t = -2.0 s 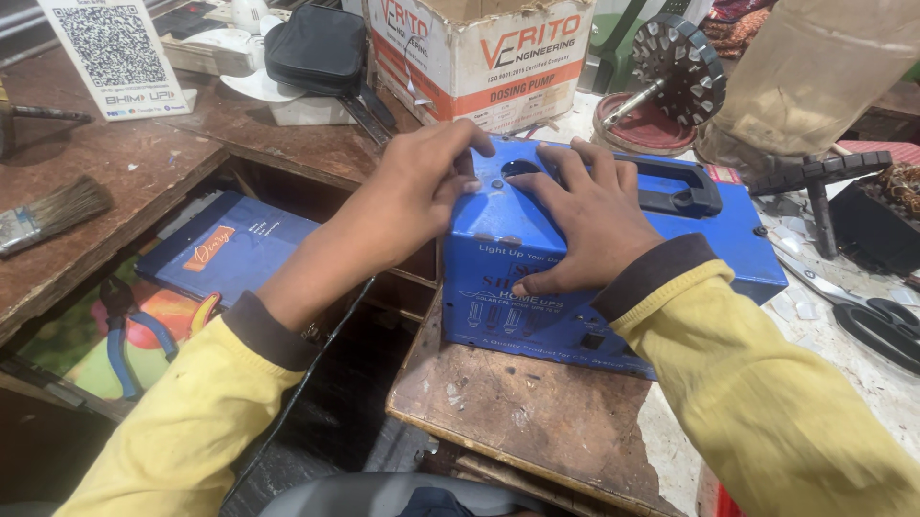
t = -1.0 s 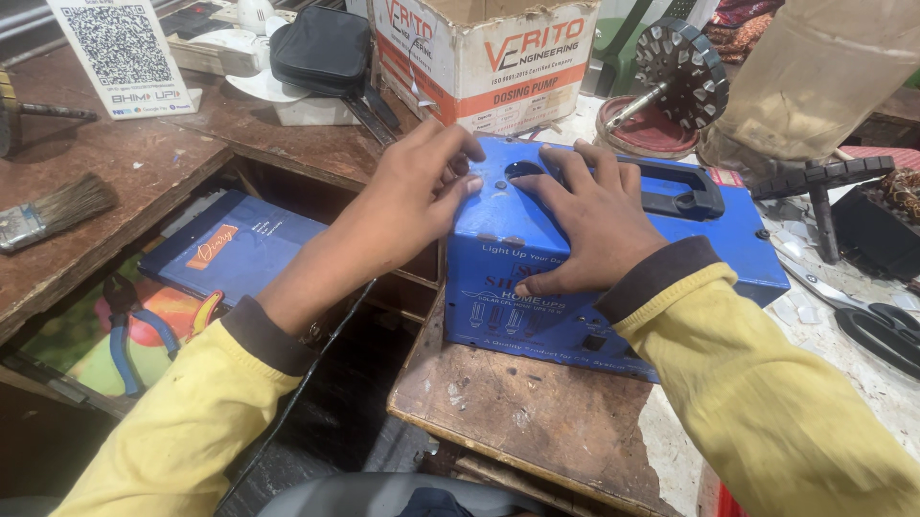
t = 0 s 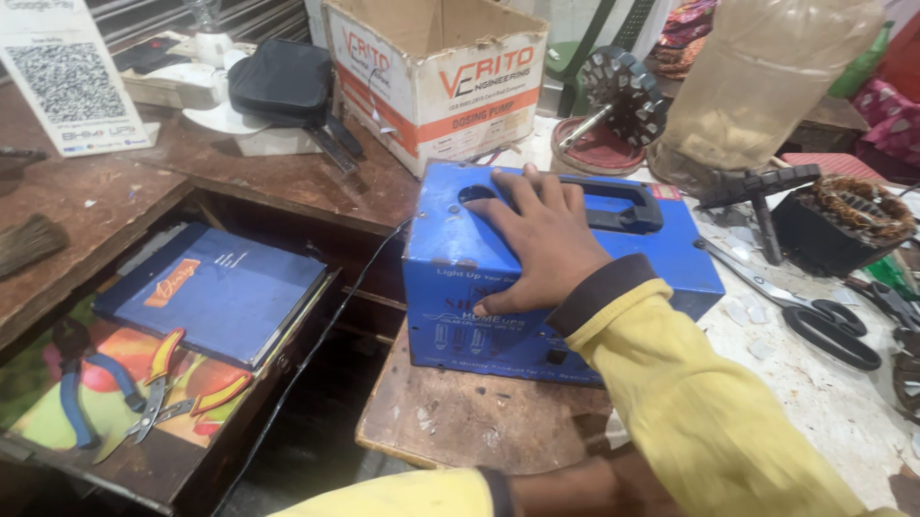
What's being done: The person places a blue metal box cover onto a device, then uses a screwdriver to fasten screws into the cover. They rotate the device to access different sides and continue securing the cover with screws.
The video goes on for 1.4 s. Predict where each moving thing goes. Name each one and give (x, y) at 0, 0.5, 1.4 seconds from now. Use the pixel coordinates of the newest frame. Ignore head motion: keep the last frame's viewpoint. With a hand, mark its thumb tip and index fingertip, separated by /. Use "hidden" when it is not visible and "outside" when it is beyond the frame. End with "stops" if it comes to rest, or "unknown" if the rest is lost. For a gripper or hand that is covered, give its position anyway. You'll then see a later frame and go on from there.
left hand: (707, 510)/(723, 493) (672, 496)/(691, 476) (554, 465)/(553, 436)
right hand: (487, 314)/(472, 204) (479, 317)/(466, 206) (488, 317)/(440, 213)

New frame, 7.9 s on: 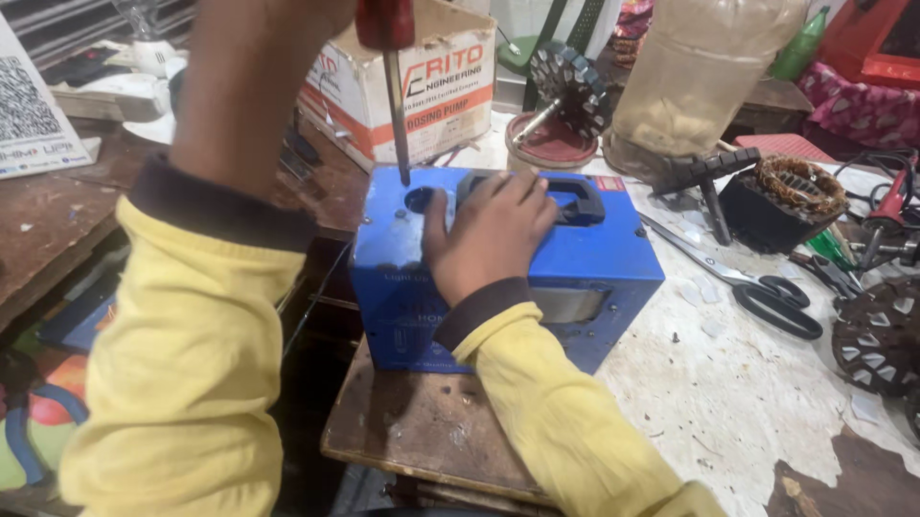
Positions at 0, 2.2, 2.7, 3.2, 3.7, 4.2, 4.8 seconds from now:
blue metal home UPS box: (500, 266) (477, 269) stops
red-handled screwdriver: hidden hidden hidden (694, 112) (720, 86) (711, 80) (726, 87)
right hand: (442, 188)/(501, 178) (594, 239)/(633, 231) (594, 239)/(635, 233) (589, 237)/(628, 233) (587, 238)/(621, 238) (587, 235)/(619, 236) (585, 246)/(610, 222)

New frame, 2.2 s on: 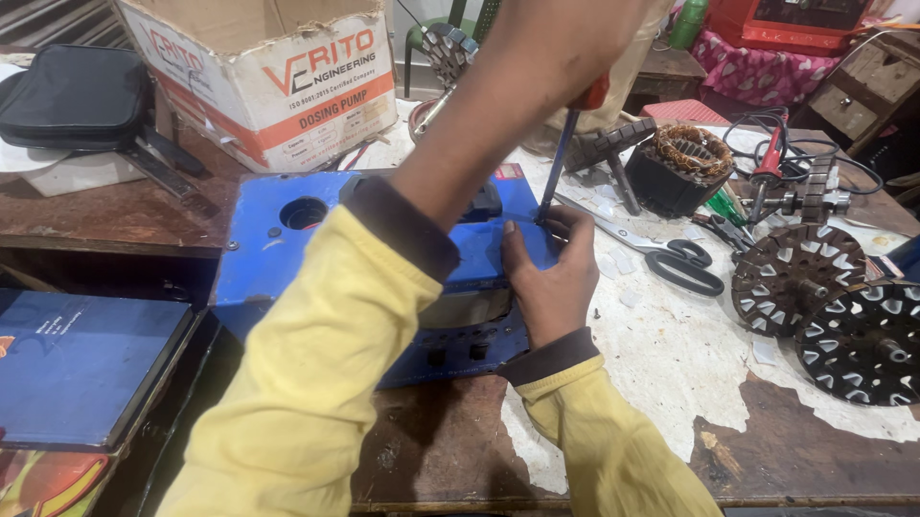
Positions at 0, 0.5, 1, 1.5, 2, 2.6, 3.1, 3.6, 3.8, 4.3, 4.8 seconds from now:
red-handled screwdriver: hidden hidden (582, 90) (590, 66) (582, 60) (600, 64) outside outside (567, 101) (568, 98) (606, 230)
right hand: (509, 226)/(547, 213) (510, 225)/(549, 215) (506, 223)/(543, 215) (505, 224)/(538, 220) (505, 221)/(536, 218) (504, 232)/(527, 205) (511, 235)/(521, 208) (510, 237)/(518, 206) (505, 237)/(509, 204) (521, 236)/(518, 200) (556, 304)/(545, 294)

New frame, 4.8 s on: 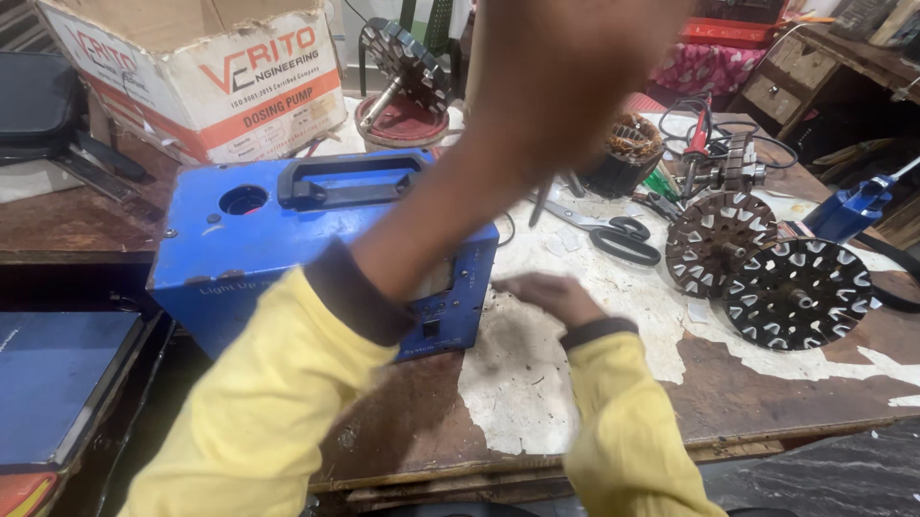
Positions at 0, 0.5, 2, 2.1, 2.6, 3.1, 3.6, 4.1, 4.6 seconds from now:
blue metal home UPS box: (323, 251) (323, 251) (323, 251) (323, 251) (323, 251) (323, 251) (323, 251) (341, 257) (330, 259)
red-handled screwdriver: (540, 204) (540, 404) (499, 311) (495, 305) (501, 301) (542, 280) (539, 292) stops
left hand: (676, 53)/(668, 58) outside/(644, 512) (536, 396)/(539, 387) (526, 388)/(535, 378) (507, 383)/(523, 336) (548, 345)/(555, 302) (362, 384)/(305, 346) (274, 364)/(234, 317) (222, 361)/(212, 316)
right hand: (513, 288)/(503, 279) (501, 319)/(523, 267) (540, 302)/(542, 285) (544, 308)/(545, 291) (559, 320)/(553, 299) (581, 300)/(589, 262) (565, 324)/(562, 289) (485, 363)/(492, 346) (441, 372)/(474, 306)

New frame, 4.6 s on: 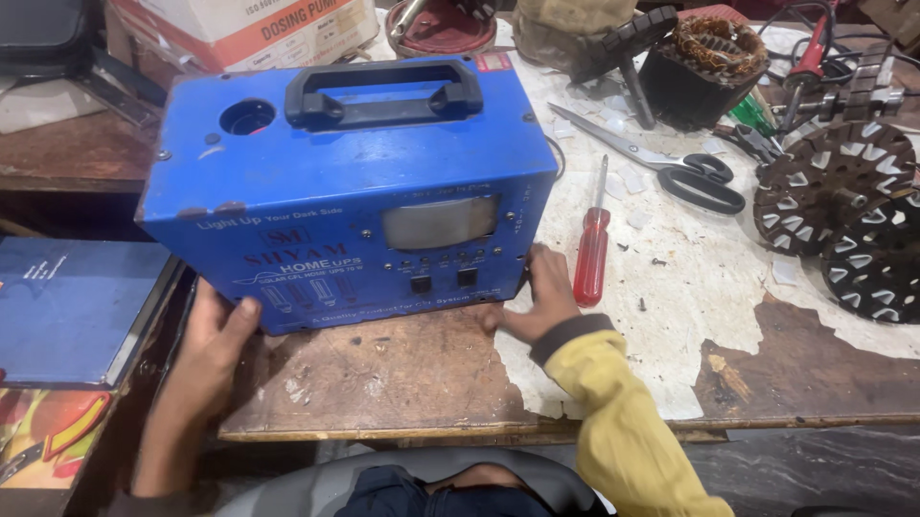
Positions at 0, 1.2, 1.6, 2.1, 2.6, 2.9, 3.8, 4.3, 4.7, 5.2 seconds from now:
blue metal home UPS box: (356, 194) (334, 181) (320, 170) (341, 138) (337, 144) stops
red-handled screwdriver: (592, 241) (592, 241) (592, 241) (592, 241) (574, 218) (575, 199) (653, 221) (654, 144) (591, 138) (549, 195)
left hand: (252, 297)/(244, 251) (191, 252)/(201, 267) (226, 273)/(186, 229) (442, 290)/(446, 249) (593, 265)/(552, 241) (575, 204)/(541, 198) (609, 259)/(594, 227) (507, 128)/(564, 78) (572, 97)/(576, 70) (495, 153)/(477, 141)
right hand: (476, 320)/(514, 252) (442, 294)/(494, 268) (434, 290)/(488, 267) (467, 291)/(474, 251) (529, 330)/(526, 339) (553, 301)/(548, 315) (549, 297)/(543, 274) (513, 319)/(512, 305) (509, 315)/(506, 285) (525, 317)/(514, 303)

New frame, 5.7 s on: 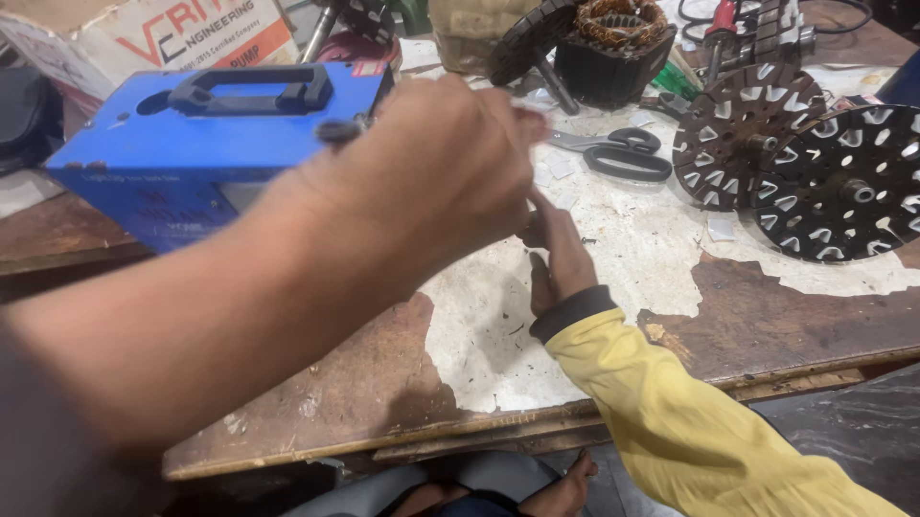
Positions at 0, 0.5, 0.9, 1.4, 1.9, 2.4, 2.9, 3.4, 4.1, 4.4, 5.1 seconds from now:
blue metal home UPS box: (230, 151) (230, 151) (230, 151) (230, 151) (230, 151) (230, 151) (230, 151) (244, 192) (263, 193) (265, 193) (251, 202)
red-handled screwdriver: (532, 126) (538, 168) (527, 153) (511, 131) (503, 244) (466, 328) (275, 356) (260, 243) (134, 290) (92, 270) outside
left hand: (434, 180)/(434, 146) (491, 180)/(453, 162) (484, 163)/(431, 121) (486, 163)/(411, 126) (491, 306)/(491, 253) (450, 408)/(454, 338) (271, 311)/(236, 313) (235, 255)/(228, 253) (172, 279)/(185, 272) (105, 260)/(149, 265) (59, 253)/(100, 260)
right hand: (535, 253)/(526, 198) (568, 245)/(564, 202) (599, 258)/(580, 254) (589, 254)/(564, 246) (547, 261)/(523, 242) (578, 250)/(593, 195) (578, 246)/(566, 225) (456, 146)/(452, 84) (431, 167)/(427, 85) (423, 172)/(426, 88) (417, 161)/(423, 92)

